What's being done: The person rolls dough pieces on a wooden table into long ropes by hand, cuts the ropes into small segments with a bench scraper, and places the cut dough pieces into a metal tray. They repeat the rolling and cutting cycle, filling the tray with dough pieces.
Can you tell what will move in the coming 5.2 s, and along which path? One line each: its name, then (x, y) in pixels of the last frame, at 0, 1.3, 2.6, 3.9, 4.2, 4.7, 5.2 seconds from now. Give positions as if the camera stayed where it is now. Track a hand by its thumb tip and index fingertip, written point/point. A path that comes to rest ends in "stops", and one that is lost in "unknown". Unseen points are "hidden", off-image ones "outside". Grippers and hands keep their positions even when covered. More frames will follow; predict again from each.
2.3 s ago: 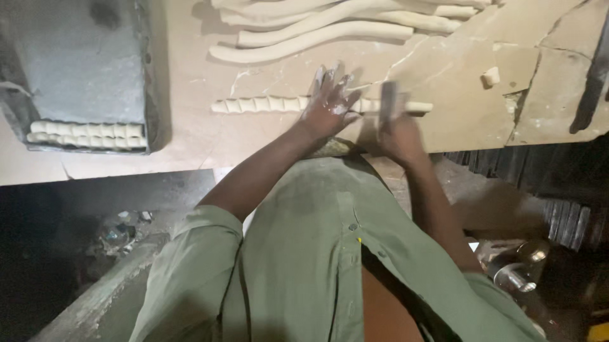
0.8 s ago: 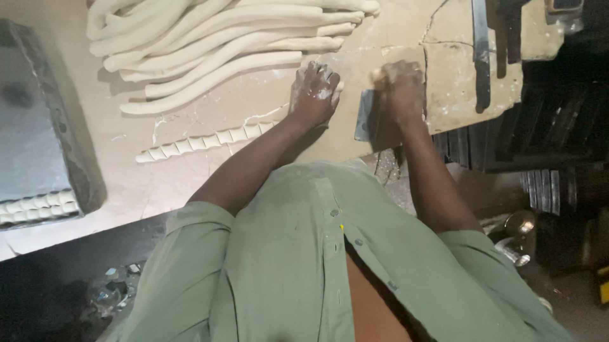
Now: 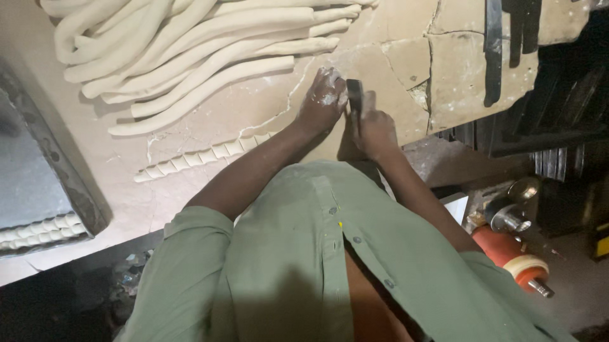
metal bench scraper: (355, 101) (387, 96) stops
long dough rope: (233, 148) (233, 148) (131, 163) (45, 212) stops
short strip of cut dough: hidden hidden (240, 160) (287, 140) (187, 173) hidden hidden
left hand: (346, 97)/(345, 87) (271, 46)/(267, 22) (141, 164)/(130, 143) (285, 136)/(292, 116) (213, 159)/(205, 143) (12, 212)/(4, 200) (182, 146)/(183, 123)
right hand: (356, 113)/(371, 99) outside (158, 159)/(153, 139) (324, 134)/(319, 113) (222, 156)/(208, 146) (113, 213)/(99, 209) (225, 151)/(235, 124)

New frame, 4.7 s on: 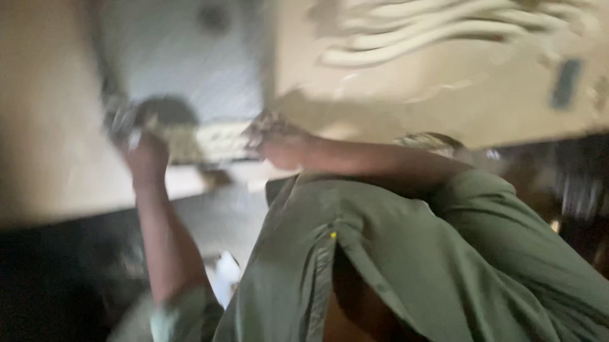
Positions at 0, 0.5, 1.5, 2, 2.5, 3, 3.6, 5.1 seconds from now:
long dough rope: (419, 40) (419, 40) (419, 40) (443, 55) (427, 100) (433, 118) (435, 71) (436, 107)
left hand: (154, 123)/(155, 107) (374, 90)/(389, 66) (448, 142)/(460, 118) (420, 39)/(417, 3) (406, 112)/(410, 80) (382, 146)/(388, 121) (352, 64)/(332, 32) (438, 121)/(444, 96)
right hand: (271, 147)/(252, 141) (421, 103)/(444, 77) (483, 117)/(490, 95) (472, 31)/outside (413, 99)/(432, 68) (461, 127)/(475, 104) (494, 45)/(514, 26) (550, 81)/(595, 89)

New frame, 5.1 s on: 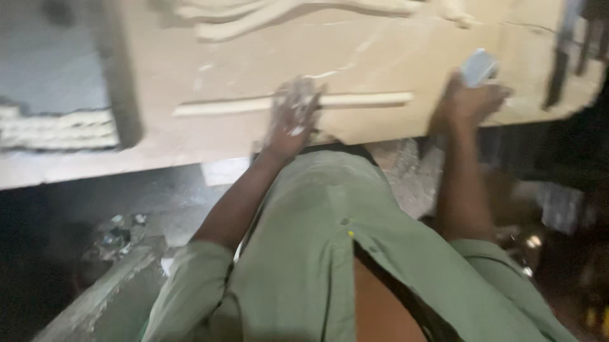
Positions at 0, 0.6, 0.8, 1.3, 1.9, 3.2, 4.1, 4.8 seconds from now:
metal bench scraper: (478, 68) (201, 124) (191, 99) (233, 96) (269, 91) (352, 88) (399, 91) (433, 96)
left hand: (312, 117)/(314, 90) (198, 111)/(192, 90) (204, 110)/(199, 92) (225, 110)/(219, 86) (255, 110)/(251, 86) (324, 108)/(325, 82) (369, 104)/(369, 84) (381, 102)/(384, 76)
right hand: (455, 76)/(504, 85) (218, 151)/(230, 115) (221, 117)/(220, 84) (251, 113)/(260, 79) (279, 112)/(289, 79) (351, 107)/(361, 83) (392, 111)/(409, 86) (400, 99)/(406, 82)

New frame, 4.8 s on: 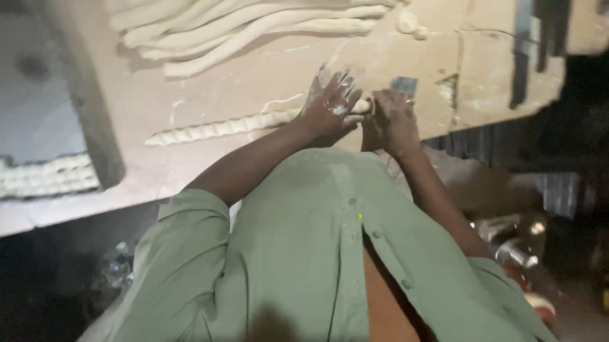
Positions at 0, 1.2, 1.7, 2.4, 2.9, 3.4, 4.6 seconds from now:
long dough rope: (262, 121) (32, 147) (42, 148) (31, 156) stops
long dough rope: (262, 26) (262, 26) (262, 26) (262, 26) (262, 26) (262, 26) (288, 137)
short strip of cut dough: hidden (296, 119) (296, 119) (294, 119) (20, 172) hidden hidden
left hand: (354, 116)/(354, 90) (59, 152)/(38, 127) (48, 142)/(25, 121) (302, 130)/(297, 106) (90, 172)/(57, 151) (185, 130)/(164, 104) (292, 162)/(299, 134)
right hand: (370, 112)/(374, 96) (107, 139)/(88, 122) (151, 153)/(141, 129) (323, 125)/(316, 110) (95, 167)/(78, 155) (257, 89)/(264, 70) (308, 151)/(304, 125)

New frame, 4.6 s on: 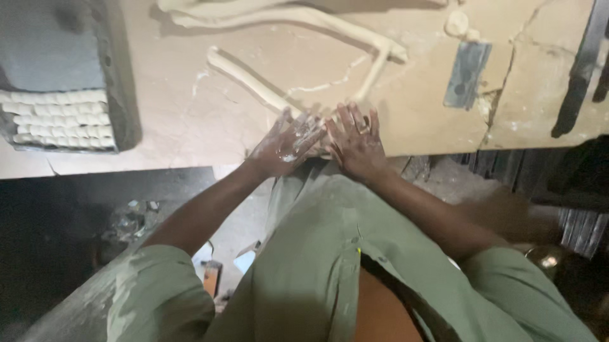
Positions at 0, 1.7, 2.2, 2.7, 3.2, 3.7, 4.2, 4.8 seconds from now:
metal bench scraper: (467, 74) (467, 74) (467, 74) (476, 69) (215, 125) (239, 108) (261, 109) (303, 113)
long dough rope: (312, 122) (265, 92) (306, 125) (278, 130) (227, 129) (212, 133) (242, 132) (264, 125)
left hand: (312, 148)/(324, 121) (218, 69)/(193, 36) (229, 144)/(210, 117) (269, 120)/(267, 103) (208, 126)/(200, 109) (227, 124)/(222, 100) (250, 121)/(248, 98) (280, 125)/(282, 97)
right hand: (330, 139)/(331, 111) (322, 58)/(343, 27) (366, 151)/(384, 120) (465, 79)/(512, 70) (239, 148)/(241, 111) (256, 127)/(271, 96) (277, 127)/(293, 96) (311, 128)/(329, 101)

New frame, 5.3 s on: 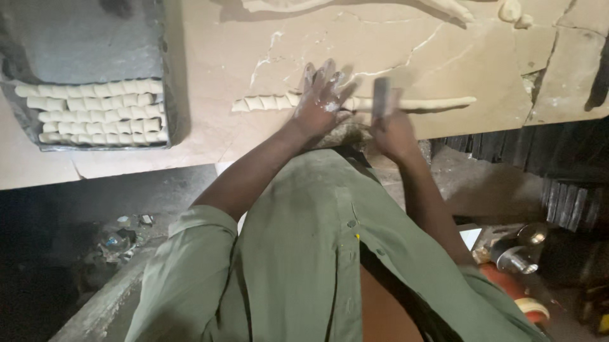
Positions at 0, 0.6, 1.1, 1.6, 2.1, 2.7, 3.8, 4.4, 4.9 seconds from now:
metal bench scraper: (381, 100) (401, 107) (438, 101) (455, 102) hidden hidden (497, 102) stops
long dough rope: (355, 104) (350, 103) (352, 102) (362, 102) (361, 97) (361, 97) (318, 102) (93, 71) (91, 78)
left hand: (349, 114)/(355, 87) (379, 118)/(382, 96) (408, 116)/(410, 99) (438, 117)/(442, 95) (495, 96)/(501, 72) (469, 73)/(486, 53) (292, 118)/(283, 91) (148, 86)/(139, 59) (123, 107)/(105, 78)
right hand: (381, 118)/(387, 83) (401, 121)/(415, 97) (428, 120)/(444, 96) (449, 119)/(462, 97) (498, 94)/(494, 83) (511, 64)/(513, 54) (340, 119)/(342, 89) (189, 82)/(184, 59) (185, 85)/(170, 70)

